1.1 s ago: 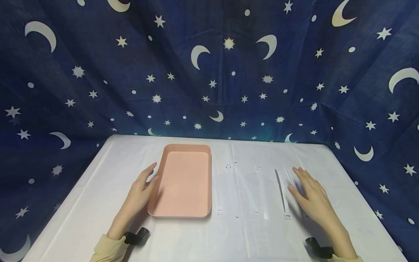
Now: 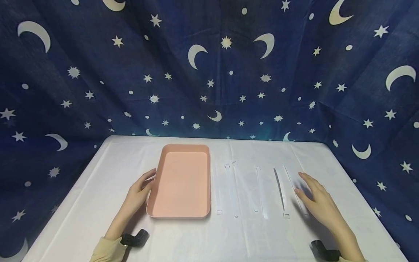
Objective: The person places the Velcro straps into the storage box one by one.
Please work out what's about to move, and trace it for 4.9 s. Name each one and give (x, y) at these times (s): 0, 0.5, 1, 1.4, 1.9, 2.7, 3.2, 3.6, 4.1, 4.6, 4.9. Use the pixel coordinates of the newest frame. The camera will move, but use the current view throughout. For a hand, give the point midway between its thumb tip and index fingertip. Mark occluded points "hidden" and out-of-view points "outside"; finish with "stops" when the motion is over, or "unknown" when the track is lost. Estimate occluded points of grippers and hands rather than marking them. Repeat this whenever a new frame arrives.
right hand: (300, 180) (302, 184) (302, 191) (302, 194) (302, 196) (301, 197) (299, 198) (299, 198) (298, 196) (300, 194) (300, 191)

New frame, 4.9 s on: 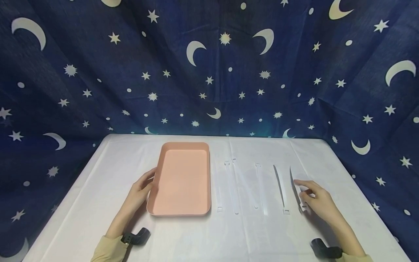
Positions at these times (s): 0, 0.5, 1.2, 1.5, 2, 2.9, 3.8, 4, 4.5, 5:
white Velcro strap: (296, 188) (297, 186) (289, 183) (282, 182) (267, 178) (240, 178) (213, 178) (207, 179) (195, 177) (183, 171)
right hand: (300, 188) (301, 183) (292, 179) (286, 179) (270, 175) (241, 176) (213, 177) (207, 177) (195, 175) (183, 169)

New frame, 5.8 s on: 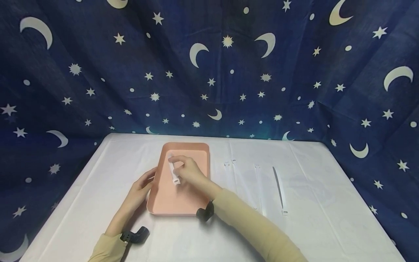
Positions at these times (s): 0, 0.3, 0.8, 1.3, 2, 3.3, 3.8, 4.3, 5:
white Velcro strap: (173, 168) (172, 171) (171, 172) (164, 175) stops
right hand: (172, 167) (171, 174) (171, 178) (171, 180) (172, 181) (194, 187) (204, 187) (211, 184) (230, 179)

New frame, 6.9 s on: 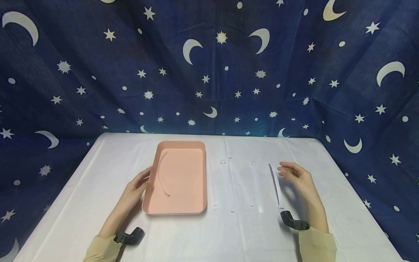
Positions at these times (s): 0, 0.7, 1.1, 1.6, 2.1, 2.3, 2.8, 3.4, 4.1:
white Velcro strap: (276, 186) (276, 186) (276, 186) (276, 186) (264, 187) (264, 187) (264, 186) (266, 185) (260, 181)
right hand: (284, 168) (282, 172) (279, 176) (278, 177) (274, 178) (271, 179) (267, 182) (270, 179) (264, 171)

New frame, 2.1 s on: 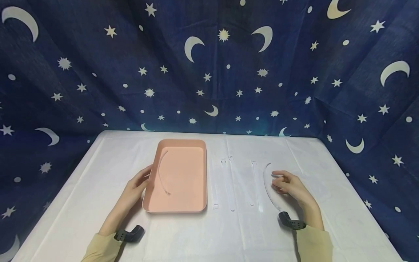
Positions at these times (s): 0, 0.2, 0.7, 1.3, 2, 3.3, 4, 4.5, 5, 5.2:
white Velcro strap: (266, 187) (265, 187) (265, 186) (267, 185) (262, 181) (228, 174) (206, 171) (195, 173) (186, 169) (183, 168)
right hand: (275, 178) (272, 179) (268, 181) (270, 178) (265, 171) (229, 164) (205, 164) (196, 165) (185, 160) (181, 160)

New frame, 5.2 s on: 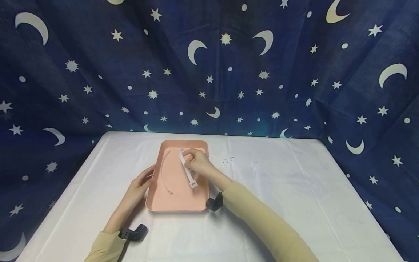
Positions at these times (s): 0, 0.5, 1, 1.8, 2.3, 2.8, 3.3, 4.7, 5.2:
white Velcro strap: (186, 168) (179, 171) (178, 173) (172, 175) stops
right hand: (184, 161) (178, 163) (178, 165) (173, 168) (171, 173) (178, 174) (185, 173) (215, 179) (223, 181)

